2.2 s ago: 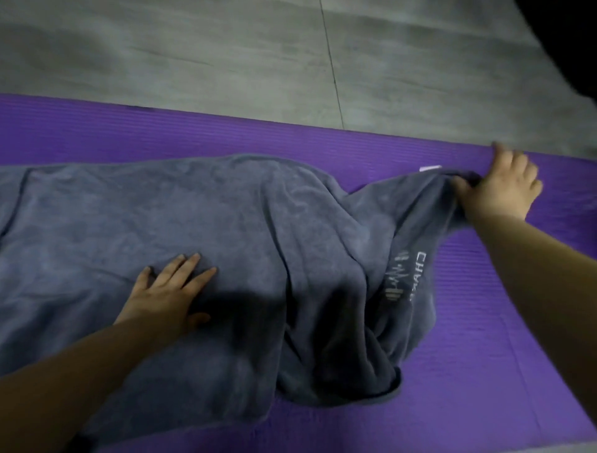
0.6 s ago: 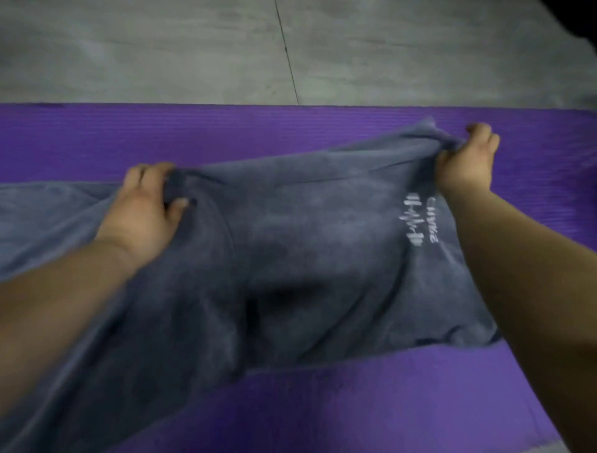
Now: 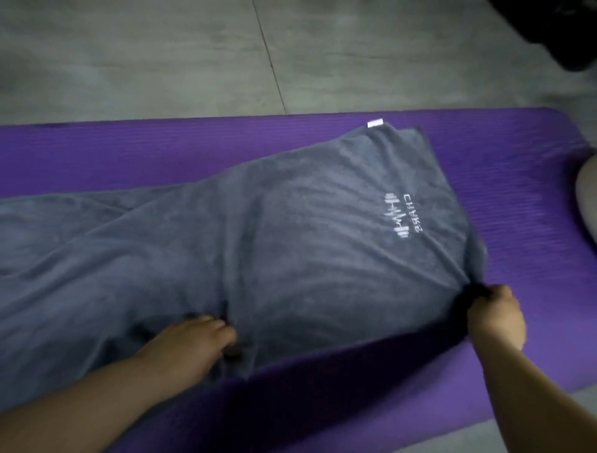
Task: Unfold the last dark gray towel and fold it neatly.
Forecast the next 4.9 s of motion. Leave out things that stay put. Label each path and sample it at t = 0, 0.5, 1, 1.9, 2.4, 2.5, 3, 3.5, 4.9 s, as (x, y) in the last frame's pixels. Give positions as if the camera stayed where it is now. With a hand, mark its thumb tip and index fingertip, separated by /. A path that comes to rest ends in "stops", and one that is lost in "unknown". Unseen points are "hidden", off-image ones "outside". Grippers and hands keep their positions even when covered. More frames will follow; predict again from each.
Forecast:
dark gray towel: (219, 271) (213, 298) outside outside (18, 297) (34, 297) (23, 309) outside (299, 273)
left hand: (207, 394)/(227, 352) outside outside outside outside outside outside outside (270, 419)/(279, 361)
right hand: (485, 299)/(494, 300) (234, 193)/(243, 171) outside outside outside outside outside outside (475, 352)/(478, 371)

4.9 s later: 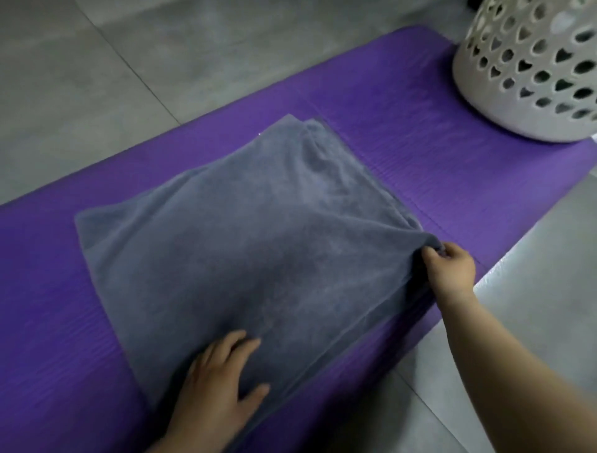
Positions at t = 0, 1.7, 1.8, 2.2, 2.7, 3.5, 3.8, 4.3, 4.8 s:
dark gray towel: (247, 257) hidden hidden hidden outside (18, 355) outside outside outside

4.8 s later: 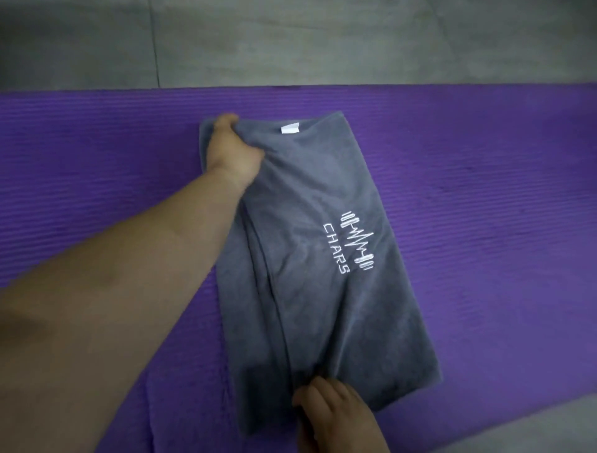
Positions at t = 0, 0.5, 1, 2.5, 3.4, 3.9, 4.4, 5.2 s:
dark gray towel: (312, 262) (306, 261) (272, 283) (308, 268) (309, 271) (314, 318) (295, 266) (296, 294)
left hand: (257, 139)/(233, 112) (233, 209)/(195, 169) (189, 263)/(157, 228) (349, 234)/(335, 187) (352, 447)/(368, 365) (319, 433)/(325, 376) (290, 281)/(248, 236) (294, 353)/(268, 301)
right hand: (296, 412)/(295, 400) outside/(240, 399) outside/(240, 430) (417, 314)/(396, 286) (381, 380)/(372, 359) (362, 423)/(346, 358) (318, 297)/(337, 279) (320, 341)/(315, 297)

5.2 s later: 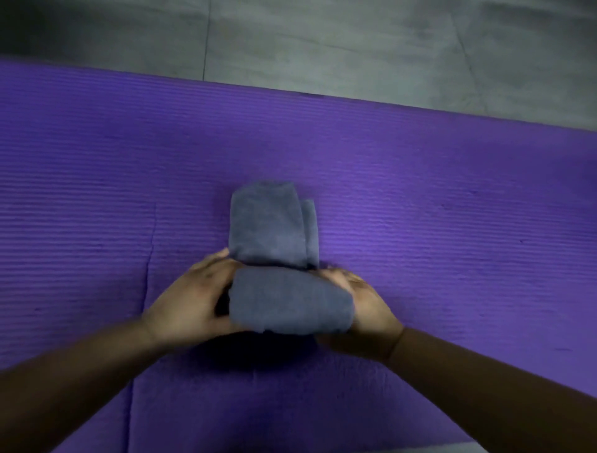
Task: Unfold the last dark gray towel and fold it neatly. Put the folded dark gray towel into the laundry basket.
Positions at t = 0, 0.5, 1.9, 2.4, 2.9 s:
dark gray towel: (283, 266) (270, 232) hidden outside outside
left hand: (269, 308)/(257, 267) (271, 219)/(244, 218) unknown
right hand: (297, 312)/(302, 277) (288, 202)/(304, 213) unknown

